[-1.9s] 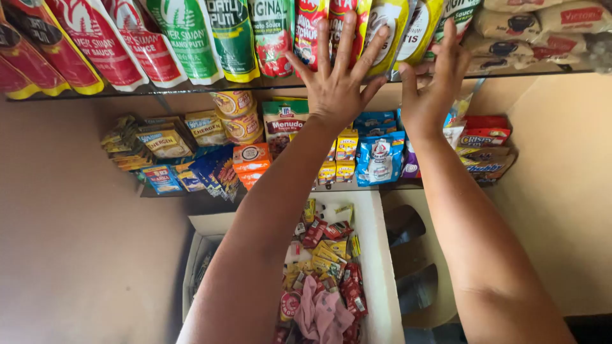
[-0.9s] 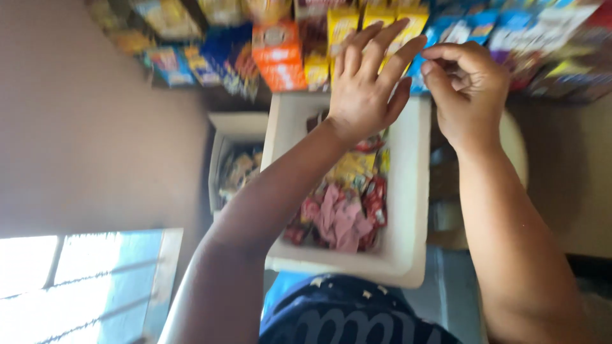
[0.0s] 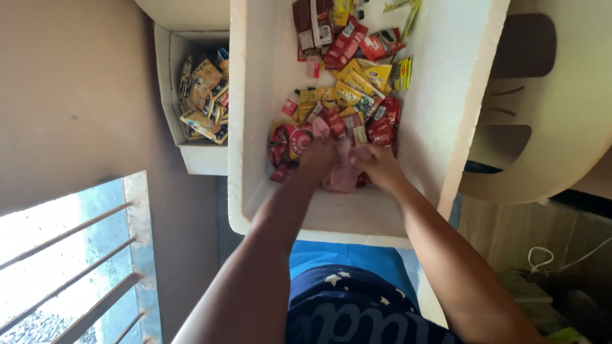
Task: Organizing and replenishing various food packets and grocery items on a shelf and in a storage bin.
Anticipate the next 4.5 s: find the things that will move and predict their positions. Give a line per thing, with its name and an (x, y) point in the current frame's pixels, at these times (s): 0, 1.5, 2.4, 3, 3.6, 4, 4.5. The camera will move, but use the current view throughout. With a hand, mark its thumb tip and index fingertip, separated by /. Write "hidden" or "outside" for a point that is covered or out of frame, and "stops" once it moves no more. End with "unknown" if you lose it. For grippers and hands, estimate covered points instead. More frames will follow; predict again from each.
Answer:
pink cloth: (340, 162) (389, 124) (398, 116) (342, 195) (336, 194) (336, 198) (340, 211)
red and yellow banana ketchup pouch: hidden hidden hidden hidden (371, 121) (371, 121) (376, 141)
pile of red and yellow sachets: (344, 91) (342, 97) (335, 91) (336, 90) (321, 92) (326, 96) hidden
left hand: (336, 157)/(335, 145) (342, 136)/(343, 129) (344, 133)/(353, 115) (319, 129)/(322, 118) (346, 135)/(358, 125) (321, 159)/(318, 157) (379, 123)/(392, 99)
right hand: (351, 160)/(355, 146) (384, 121)/(395, 117) (399, 112)/(405, 105) (341, 203)/(348, 197) (346, 203)/(340, 195) (346, 202)/(349, 197) (358, 220)/(352, 214)

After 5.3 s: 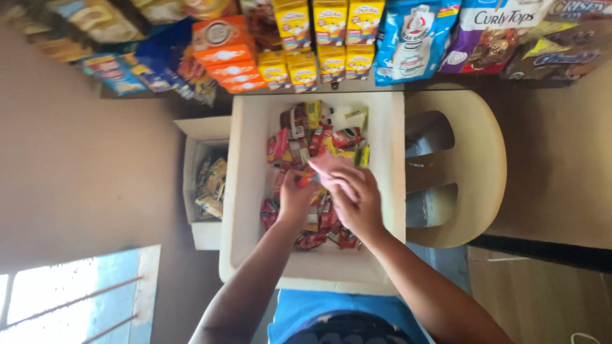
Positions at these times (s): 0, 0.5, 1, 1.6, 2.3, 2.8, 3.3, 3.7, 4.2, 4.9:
pink cloth: (332, 170) (347, 116) (333, 197) (349, 179) (351, 131) (273, 185) (301, 233) stops
red and yellow banana ketchup pouch: (306, 179) (313, 199) (311, 189) (273, 215) (256, 239) (203, 156) (244, 173) outside hidden hidden
left hand: (315, 182)/(306, 175) (308, 219)/(308, 171) (294, 237)/(295, 193) (254, 242)/(277, 200) (263, 267)/(275, 229) (195, 175)/(233, 164) (195, 155)/(231, 140) outside unknown
right hand: (332, 182)/(333, 176) (346, 132)/(352, 127) (315, 180)/(308, 163) (305, 189)/(323, 178) (317, 133)/(321, 125) (231, 265)/(206, 248) (321, 196)/(316, 152) outside unknown

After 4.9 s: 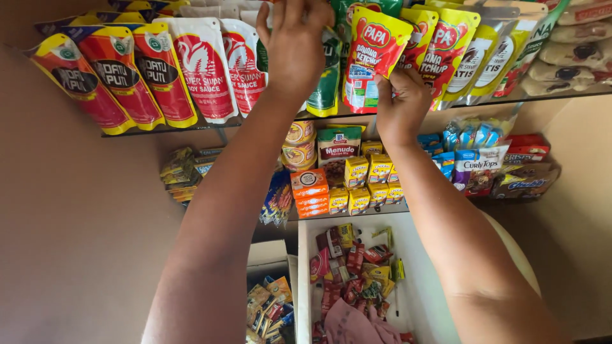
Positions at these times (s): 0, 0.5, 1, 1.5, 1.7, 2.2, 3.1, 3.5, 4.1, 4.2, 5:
pink cloth: (356, 327) (356, 327) (356, 327) (356, 327) (356, 327) (356, 327) (366, 317) (391, 289) (303, 294) (290, 293) (301, 292)
red and yellow banana ketchup pouch: (373, 61) (365, 60) (356, 57) (353, 71) (347, 88) hidden hidden hidden hidden hidden hidden
left hand: (315, 33)/(329, 20) (344, 58)/(344, 23) (328, 100)/(335, 82) (338, 100)/(339, 85) (343, 111)/(342, 99) (384, 226)/(387, 222) (348, 321)/(346, 322) (389, 276)/(392, 280) (234, 277)/(233, 285) (216, 278)/(213, 290) (272, 302)/(272, 291)
right hand: (376, 76)/(381, 74) (368, 82)/(373, 74) (351, 97)/(374, 64) (351, 102)/(374, 72) (360, 117)/(378, 96) (405, 222)/(406, 218) (389, 328)/(389, 316) (383, 318)/(379, 285) (355, 291)/(355, 291) (341, 292)/(339, 290) (321, 290)/(315, 279)

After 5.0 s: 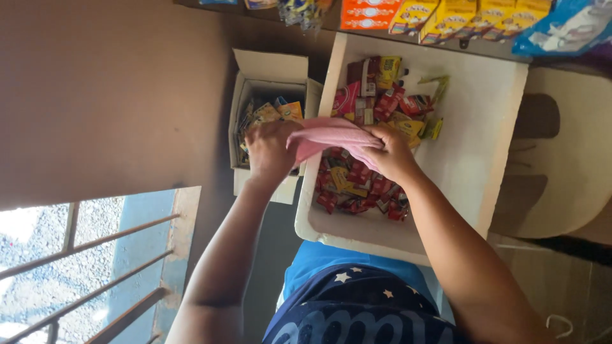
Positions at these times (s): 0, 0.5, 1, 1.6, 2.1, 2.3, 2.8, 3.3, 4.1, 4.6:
red coffee sachet: hidden hidden (410, 185) (429, 157) (442, 152) (428, 149) (405, 153) (413, 145) (393, 173) (377, 179)
left hand: (299, 139)/(302, 128) (394, 180)/(401, 168) (372, 178)/(385, 163) (435, 178)/(428, 146) (453, 180)/(447, 141) (415, 152)/(409, 142) (384, 142)/(382, 136) (394, 157)/(394, 146) (412, 186)/(420, 168) outside
right hand: (359, 148)/(357, 132) (413, 169)/(418, 158) (427, 196)/(423, 187) (445, 156)/(441, 142) (463, 139)/(462, 136) (480, 132)/(478, 137) (474, 157)/(468, 162) (489, 171)/(469, 173) (450, 199)/(460, 183) outside

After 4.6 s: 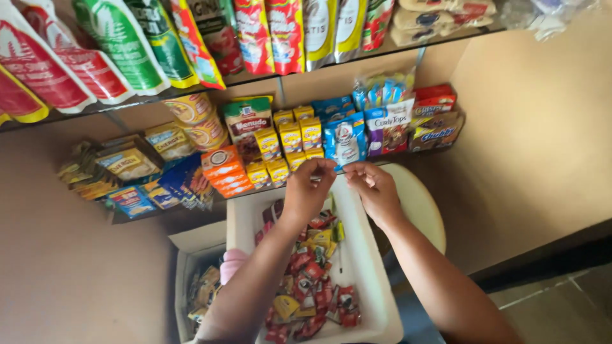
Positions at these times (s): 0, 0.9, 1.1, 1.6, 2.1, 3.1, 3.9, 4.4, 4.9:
pile of red and yellow sachets: (311, 268) (311, 268) (311, 268) (311, 268) (308, 270) (299, 278) (306, 272) (306, 276) (312, 293)
left hand: (332, 173)/(332, 164) (294, 242)/(294, 236) (295, 236)/(285, 229) (283, 216)/(272, 200) (286, 230)/(281, 211) (294, 244)/(290, 247) (292, 232)/(281, 221) (299, 251)/(296, 241) (299, 285)/(304, 261)
right hand: (349, 177)/(347, 170) (315, 217)/(313, 217) (311, 233)/(311, 230) (296, 220)/(297, 205) (297, 227)/(295, 206) (304, 229)/(306, 227) (298, 232)/(293, 209) (302, 227)/(289, 213) (312, 257)/(307, 253)

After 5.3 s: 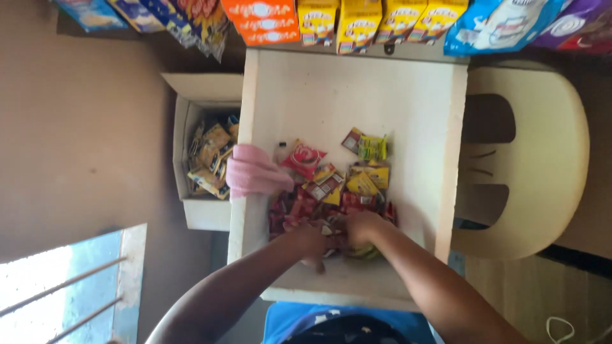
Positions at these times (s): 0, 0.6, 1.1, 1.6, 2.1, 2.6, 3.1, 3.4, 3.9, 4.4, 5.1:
pile of red and yellow sachets: (335, 210) (340, 204) (345, 210) (338, 209) (346, 224) (368, 271) stops
pink spouted pouch: (303, 159) (321, 150) (333, 175) hidden hidden hidden hidden hidden hidden hidden hidden
left hand: (320, 273)/(342, 244) (325, 161)/(311, 132) (336, 197)/(335, 159) (341, 259)/(334, 211) (333, 250)/(328, 228) (372, 245)/(388, 207) unknown
right hand: (346, 238)/(347, 230) (359, 168)/(361, 130) (362, 179)/(361, 170) (358, 232)/(354, 209) (350, 265)/(355, 230) (367, 262)/(366, 224) unknown

